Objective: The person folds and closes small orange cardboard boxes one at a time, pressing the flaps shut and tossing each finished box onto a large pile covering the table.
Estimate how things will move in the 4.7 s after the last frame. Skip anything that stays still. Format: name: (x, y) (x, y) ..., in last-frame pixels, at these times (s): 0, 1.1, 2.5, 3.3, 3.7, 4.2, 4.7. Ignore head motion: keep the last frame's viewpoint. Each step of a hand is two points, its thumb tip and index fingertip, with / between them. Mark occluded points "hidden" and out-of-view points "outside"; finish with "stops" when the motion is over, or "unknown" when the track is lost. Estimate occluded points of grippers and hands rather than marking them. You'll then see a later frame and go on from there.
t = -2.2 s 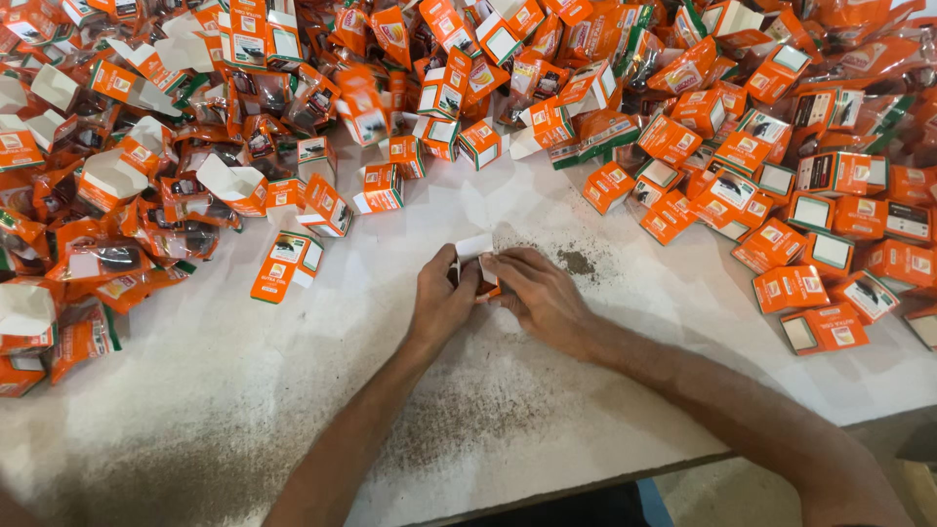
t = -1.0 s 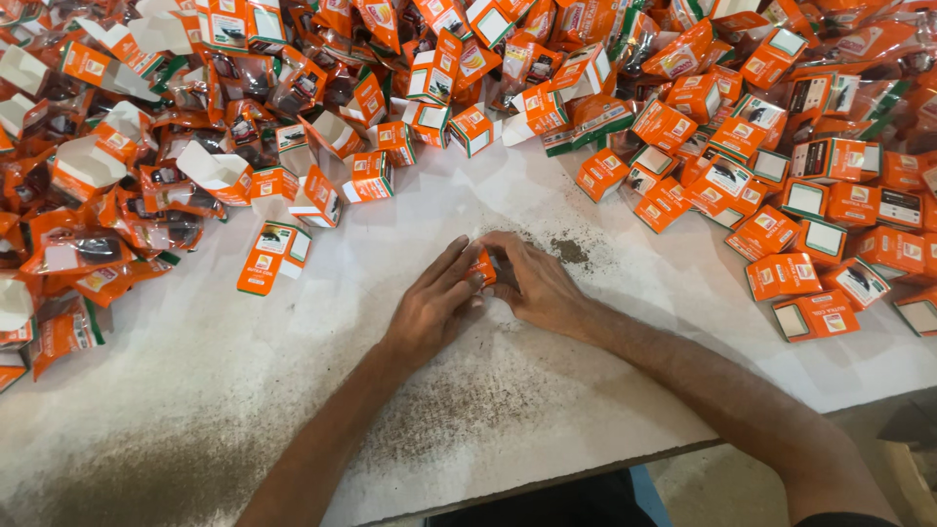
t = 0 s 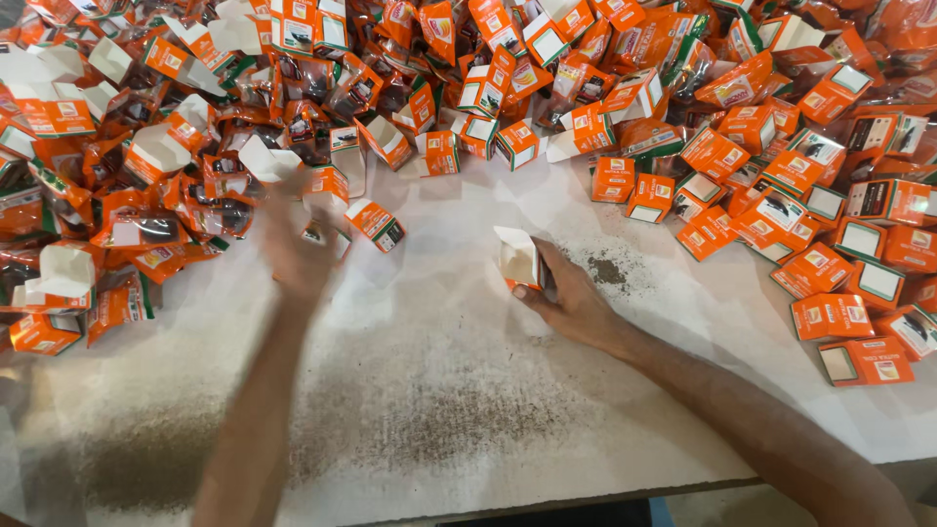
small orange cardboard box: (520, 263) (524, 274) (504, 269) (503, 274) (510, 276) (513, 279) (659, 169)
small orange cardboard box: (376, 224) (376, 224) (376, 224) (376, 224) (376, 224) (376, 224) (410, 240)
small orange cardboard box: (325, 186) (325, 186) (325, 186) (325, 186) (325, 186) (325, 186) (396, 187)
orange and clear plastic packet: (278, 205) (510, 267) (499, 272) (500, 277) hidden hidden hidden
left hand: (316, 203)/(305, 171) (499, 287)/(505, 256) (502, 272)/(471, 233) (492, 270)/(495, 251) (501, 288)/(501, 269) (497, 316)/(508, 284) (423, 244)/(395, 204)
right hand: (518, 292)/(524, 242) (513, 298)/(518, 259) (506, 303)/(513, 253) (508, 299)/(504, 266) (515, 296)/(530, 261) (506, 311)/(502, 248) (512, 293)/(526, 230)

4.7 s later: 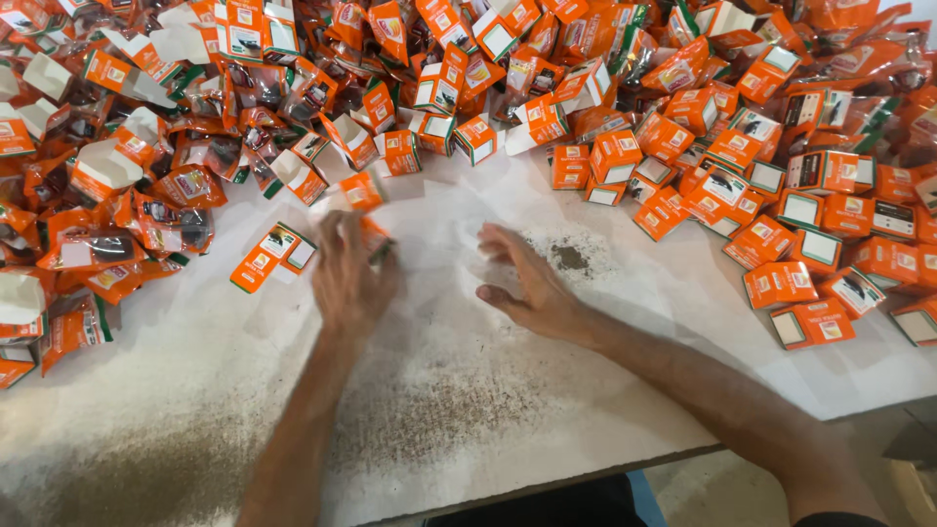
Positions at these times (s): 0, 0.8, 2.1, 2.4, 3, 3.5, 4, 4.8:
small orange cardboard box: (369, 239) (465, 283) (466, 265) (463, 270) (465, 274) (476, 280) (476, 278) (613, 173)
small orange cardboard box: (360, 190) (462, 209) (462, 209) (462, 209) (462, 209) (462, 209) (462, 209) (507, 232)
orange and clear plastic packet: (261, 161) (264, 157) (462, 271) (462, 275) (464, 278) hidden hidden hidden
left hand: (392, 246)/(361, 208) (281, 176)/(266, 125) (474, 279)/(470, 271) (460, 275)/(448, 259) (450, 266)/(458, 269) (465, 302)/(467, 271) (462, 313)/(460, 300) (463, 257)/(474, 210)
right hand: (484, 287)/(494, 225) (474, 310)/(477, 259) (470, 303)/(472, 259) (472, 303)/(471, 256) (477, 298)/(470, 269) (479, 296)/(489, 261) (477, 300)/(474, 255) (506, 266)/(507, 223)

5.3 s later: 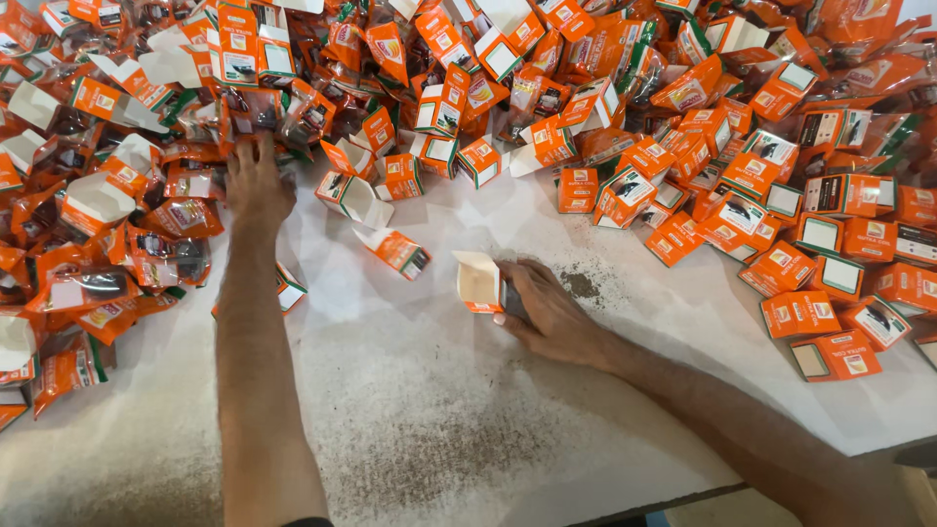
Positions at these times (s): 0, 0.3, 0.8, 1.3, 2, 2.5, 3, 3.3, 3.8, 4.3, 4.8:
small orange cardboard box: (482, 285) (479, 289) (477, 295) (490, 303) (477, 294) (476, 295) (485, 303) (488, 301) (484, 307) (722, 138) (722, 138)
small orange cardboard box: (397, 252) (397, 252) (397, 252) (397, 252) (397, 252) (397, 252) (397, 252) (397, 252) (397, 252) (393, 255) (475, 299)
orange and clear plastic packet: (252, 141) (259, 149) (248, 182) (487, 300) (478, 298) (475, 300) hidden hidden hidden hidden hidden
left hand: (294, 179)/(264, 119) (326, 208)/(302, 164) (265, 176)/(244, 159) (489, 316)/(478, 299) (471, 287)/(464, 271) (453, 290)/(462, 285) (476, 329)/(478, 300) (479, 314)/(475, 300) (477, 334)/(477, 311) (410, 270)/(390, 245) (314, 202)/(293, 180)
right hand: (497, 319)/(497, 268) (496, 318)/(494, 270) (489, 327)/(482, 278) (497, 328)/(485, 282) (490, 328)/(484, 274) (497, 320)/(483, 290) (498, 315)/(502, 282) (493, 315)/(495, 283) (485, 331)/(474, 290) (528, 254)/(555, 195) (491, 323)/(476, 271)

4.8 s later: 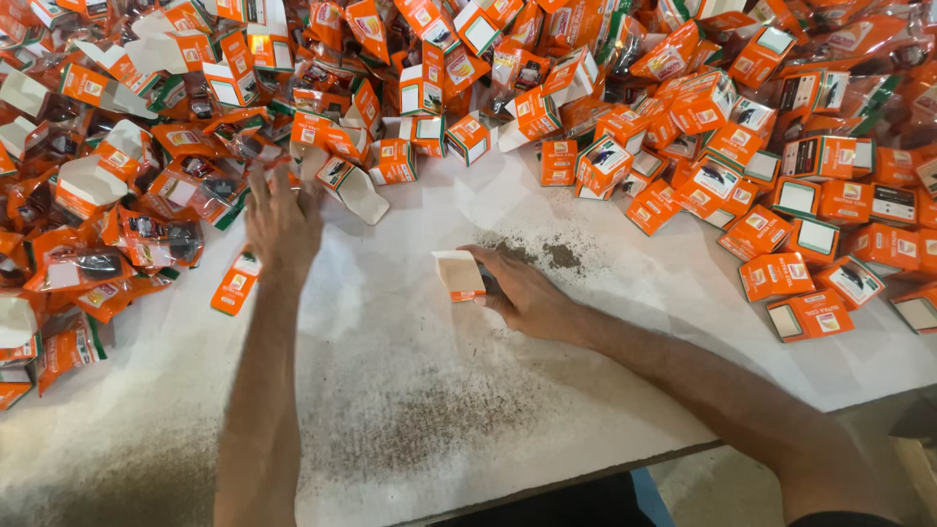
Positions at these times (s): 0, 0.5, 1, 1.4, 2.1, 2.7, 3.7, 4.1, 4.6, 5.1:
small orange cardboard box: (464, 277) (463, 276) (474, 274) (469, 277) (462, 272) (457, 274) (470, 282) (494, 237) (664, 163) (664, 163)
small orange cardboard box: (348, 187) (348, 187) (348, 187) (348, 187) (348, 187) (348, 187) (348, 187) (348, 187) (395, 209) (454, 270)
orange and clear plastic packet: (281, 190) (363, 263) (466, 265) (465, 277) (457, 275) hidden hidden hidden hidden hidden
left hand: (306, 187)/(284, 165) (381, 283)/(359, 265) (475, 292)/(463, 251) (469, 287)/(466, 272) (461, 266)/(458, 260) (449, 265)/(453, 271) (453, 304)/(462, 291) (454, 297)/(438, 263) (411, 223)/(389, 192) (273, 194)/(216, 148)
right hand: (482, 301)/(466, 250) (475, 305)/(467, 257) (479, 305)/(481, 267) (483, 307)/(477, 250) (486, 295)/(472, 258) (480, 298)/(465, 264) (476, 301)/(466, 261) (503, 253)/(486, 234) (481, 294)/(479, 242) (477, 305)/(478, 247)

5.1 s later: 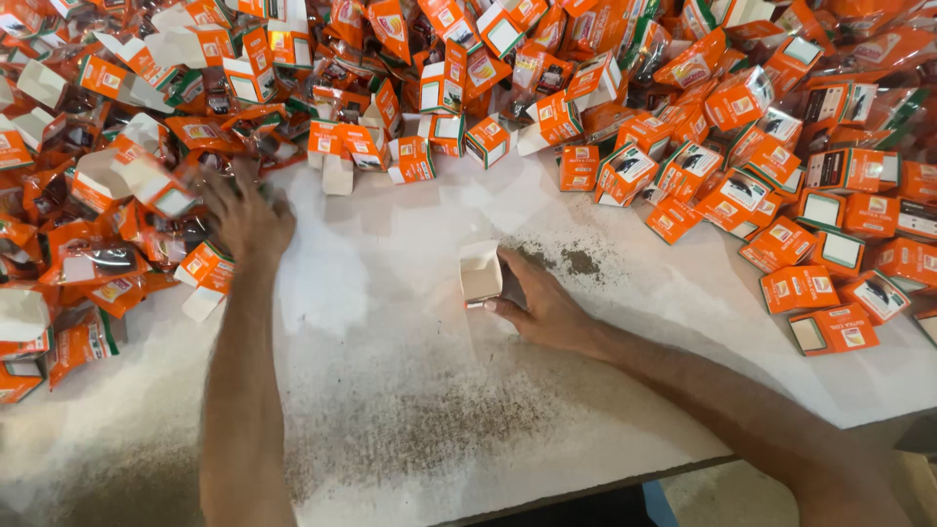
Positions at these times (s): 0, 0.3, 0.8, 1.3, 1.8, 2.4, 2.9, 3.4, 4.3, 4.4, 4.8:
orange and clear plastic packet: (227, 187) (292, 197) (474, 277) (486, 269) (477, 267) (471, 269) hidden hidden hidden hidden hidden
left hand: (284, 191)/(229, 144) (323, 230)/(314, 194) (478, 297)/(463, 272) (490, 299)/(494, 278) (476, 269)/(466, 251) (475, 267)/(477, 257) (472, 264)/(479, 253) (486, 301)/(486, 275) (482, 311)/(482, 305) (478, 313)/(484, 297) (469, 298)/(477, 281)
right hand: (488, 308)/(490, 250) (488, 309)/(487, 255) (492, 303)/(488, 257) (487, 305)/(486, 261) (491, 305)/(480, 255) (495, 300)/(482, 260) (489, 302)/(492, 272) (495, 297)/(496, 249) (501, 302)/(498, 293) (500, 301)/(499, 291) (515, 304)/(491, 289)

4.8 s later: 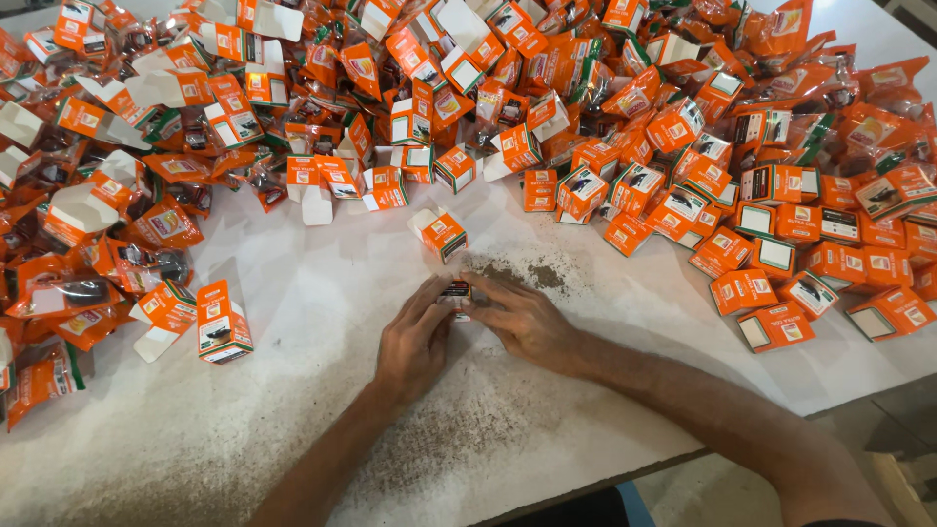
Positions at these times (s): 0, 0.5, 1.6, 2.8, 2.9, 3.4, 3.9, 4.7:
small orange cardboard box: (455, 294) (510, 239) (663, 159) stops
small orange cardboard box: (442, 234) (442, 234) (475, 286) (472, 288) (471, 289) (463, 292) (463, 297) (472, 301)
orange and clear plastic packet: (268, 183) (268, 183) (259, 183) (475, 291) (475, 294) (464, 298) (461, 300) hidden
left hand: (446, 320)/(453, 303) (448, 318)/(435, 284) (292, 207)/(280, 170) (470, 318)/(464, 292) (462, 309)/(465, 288) (460, 292)/(429, 261) (460, 303)/(461, 287) (472, 328)/(471, 298)
right hand: (490, 324)/(466, 309) (505, 255)/(503, 237) (481, 316)/(478, 266) (476, 331)/(468, 282) (474, 331)/(467, 279) (471, 326)/(469, 280) (478, 323)/(462, 285) (480, 321)/(489, 291)

